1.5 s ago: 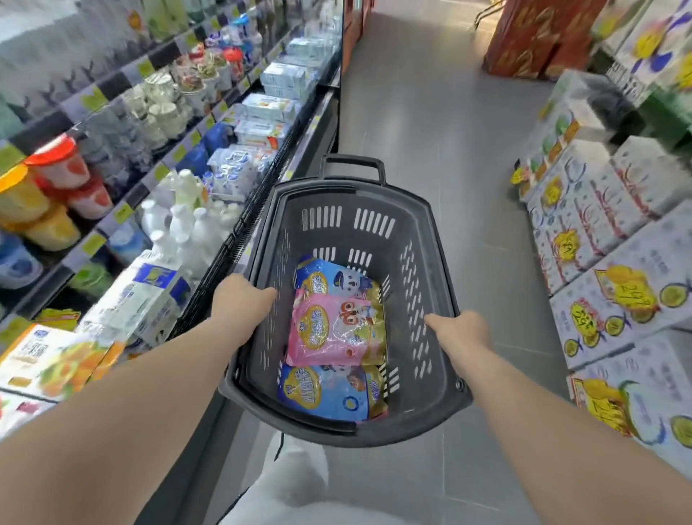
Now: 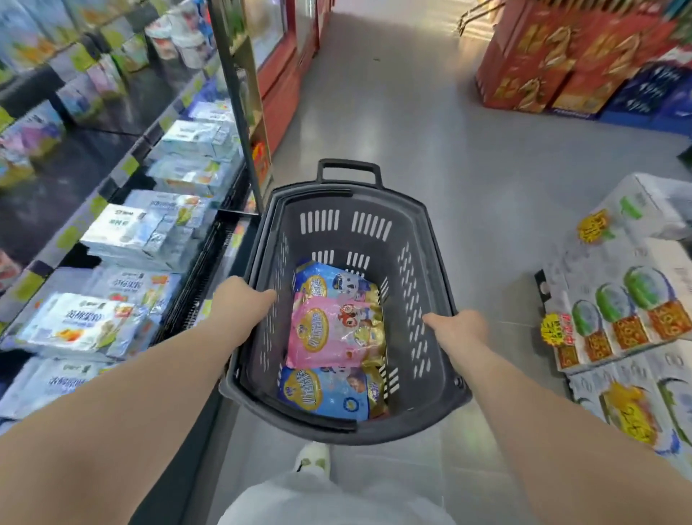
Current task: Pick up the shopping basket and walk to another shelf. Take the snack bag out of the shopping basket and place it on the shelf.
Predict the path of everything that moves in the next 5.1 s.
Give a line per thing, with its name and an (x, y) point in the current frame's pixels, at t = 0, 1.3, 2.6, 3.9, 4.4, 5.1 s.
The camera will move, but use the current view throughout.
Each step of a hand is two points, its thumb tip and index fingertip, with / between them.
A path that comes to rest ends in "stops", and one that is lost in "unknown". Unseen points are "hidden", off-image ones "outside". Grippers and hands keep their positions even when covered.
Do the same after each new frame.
black plastic shopping basket: (348, 311) (323, 216) (310, 233) stops
blue cheese stick snack bag: (330, 390) (325, 207) (306, 217) (306, 217) (306, 230) (303, 231)
pink cheese stick snack bag: (335, 331) (325, 176) (312, 186) (312, 186) (312, 214) (310, 198)
blue cheese stick snack bag: (337, 284) (322, 157) (318, 164) stops
left hand: (271, 291)/(246, 297) (291, 171)/(279, 171) (292, 132)/(288, 134) (306, 193)/(300, 196) (302, 229)/(297, 241) (300, 234)/(293, 243)
right hand: (424, 313)/(438, 325) (359, 170)/(364, 173) (331, 122)/(332, 123) (319, 177)/(319, 178) (313, 212)/(314, 210) (314, 198)/(312, 197)

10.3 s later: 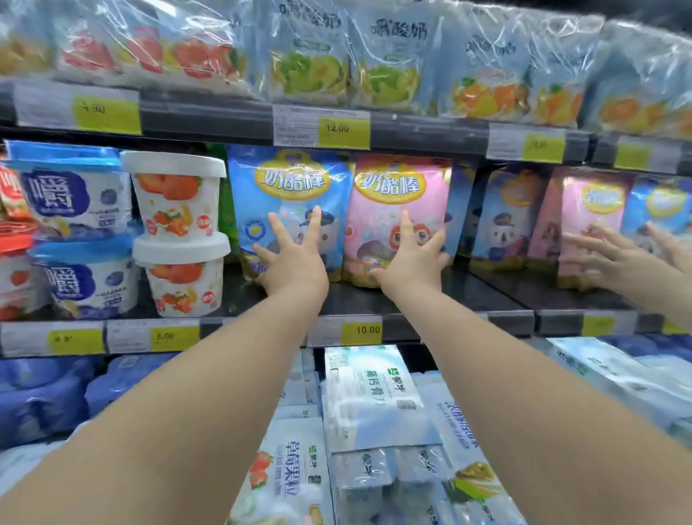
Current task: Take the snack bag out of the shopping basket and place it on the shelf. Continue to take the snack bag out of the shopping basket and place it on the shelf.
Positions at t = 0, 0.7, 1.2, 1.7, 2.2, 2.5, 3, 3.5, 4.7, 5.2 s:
blue cheese stick snack bag: (292, 211) (272, 209) (275, 240) stops
pink cheese stick snack bag: (396, 219) (369, 212) (367, 244) stops
left hand: (302, 265)/(314, 205) (327, 263)/(309, 239) (342, 422)/(341, 403) (471, 158)/(461, 159) unknown
right hand: (382, 269)/(407, 211) (359, 261)/(362, 249) (371, 411)/(367, 402) (684, 167)/(638, 171) unknown

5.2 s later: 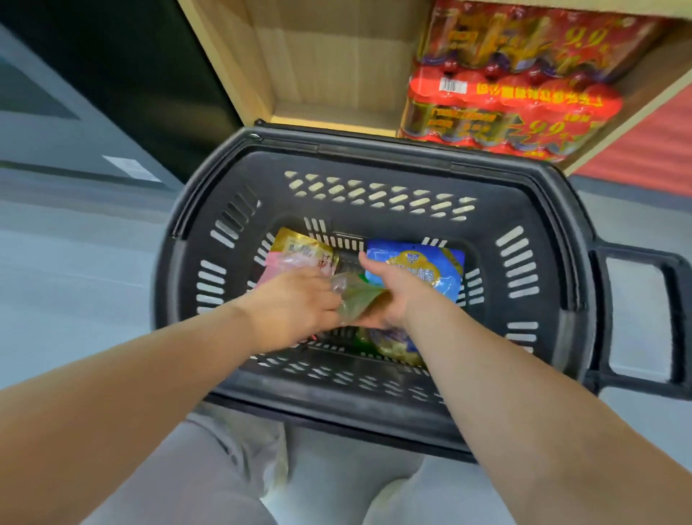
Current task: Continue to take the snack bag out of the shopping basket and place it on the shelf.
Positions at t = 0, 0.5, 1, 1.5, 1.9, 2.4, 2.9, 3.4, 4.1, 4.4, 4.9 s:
green cheese stick snack bag: (355, 298) (340, 287) (309, 281) (293, 257) hidden hidden hidden hidden hidden hidden hidden
blue cheese stick snack bag: (416, 287) (416, 287) (399, 300) (392, 283) (633, 42) hidden hidden hidden hidden hidden hidden
left hand: (312, 327)/(326, 327) (333, 270)/(332, 280) (308, 274)/(290, 253) (300, 260)/(282, 237) unknown
right hand: (348, 259)/(332, 286) (365, 301)/(358, 287) (390, 294)/(449, 297) (393, 295)/(409, 300) (571, 178)/(613, 187) unknown

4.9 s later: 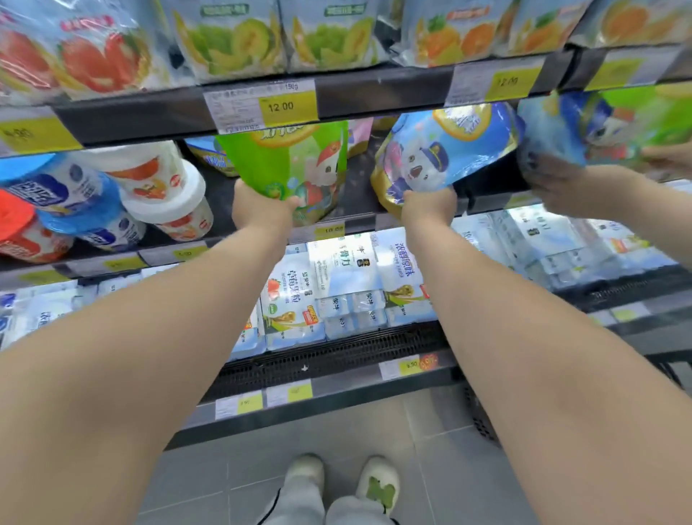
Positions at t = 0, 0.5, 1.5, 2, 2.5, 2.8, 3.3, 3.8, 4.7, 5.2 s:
green cheese stick snack bag: (294, 168) (359, 142) (372, 154) stops
blue cheese stick snack bag: (441, 155) (454, 139) (444, 150) (444, 150) hidden hidden hidden hidden hidden hidden
green cheese stick snack bag: (548, 396) (548, 396) (548, 396) (548, 396) (548, 396) (548, 396) (548, 396) (544, 394) (542, 382) (542, 388)
left hand: (300, 194)/(264, 183) (348, 160)/(314, 150) outside outside outside outside/(689, 418) (545, 408)/(541, 404) (527, 400)/(519, 395) (547, 383)/(542, 377) (519, 420)/(508, 403)
right hand: (405, 193)/(413, 185) (436, 176)/(454, 175) outside outside outside outside (583, 417)/(577, 411) (558, 423)/(555, 423) (575, 379)/(580, 342) (565, 402)/(557, 390)

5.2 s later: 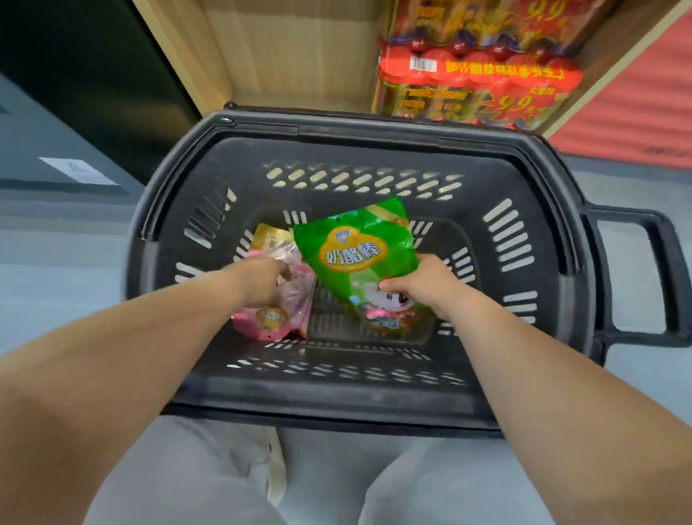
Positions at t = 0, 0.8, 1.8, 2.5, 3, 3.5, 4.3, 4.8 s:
pink cheese stick snack bag: (276, 287) (278, 296) (332, 258) (309, 240) hidden hidden hidden hidden
green cheese stick snack bag: (365, 267) (359, 264) (399, 266) (415, 262) hidden hidden hidden hidden
left hand: (287, 299)/(291, 275) (270, 309)/(267, 308) (301, 221)/(327, 236) (304, 256)/(299, 231) unknown
right hand: (377, 288)/(381, 271) (372, 285)/(380, 268) (380, 276)/(373, 269) (395, 277)/(401, 269) unknown

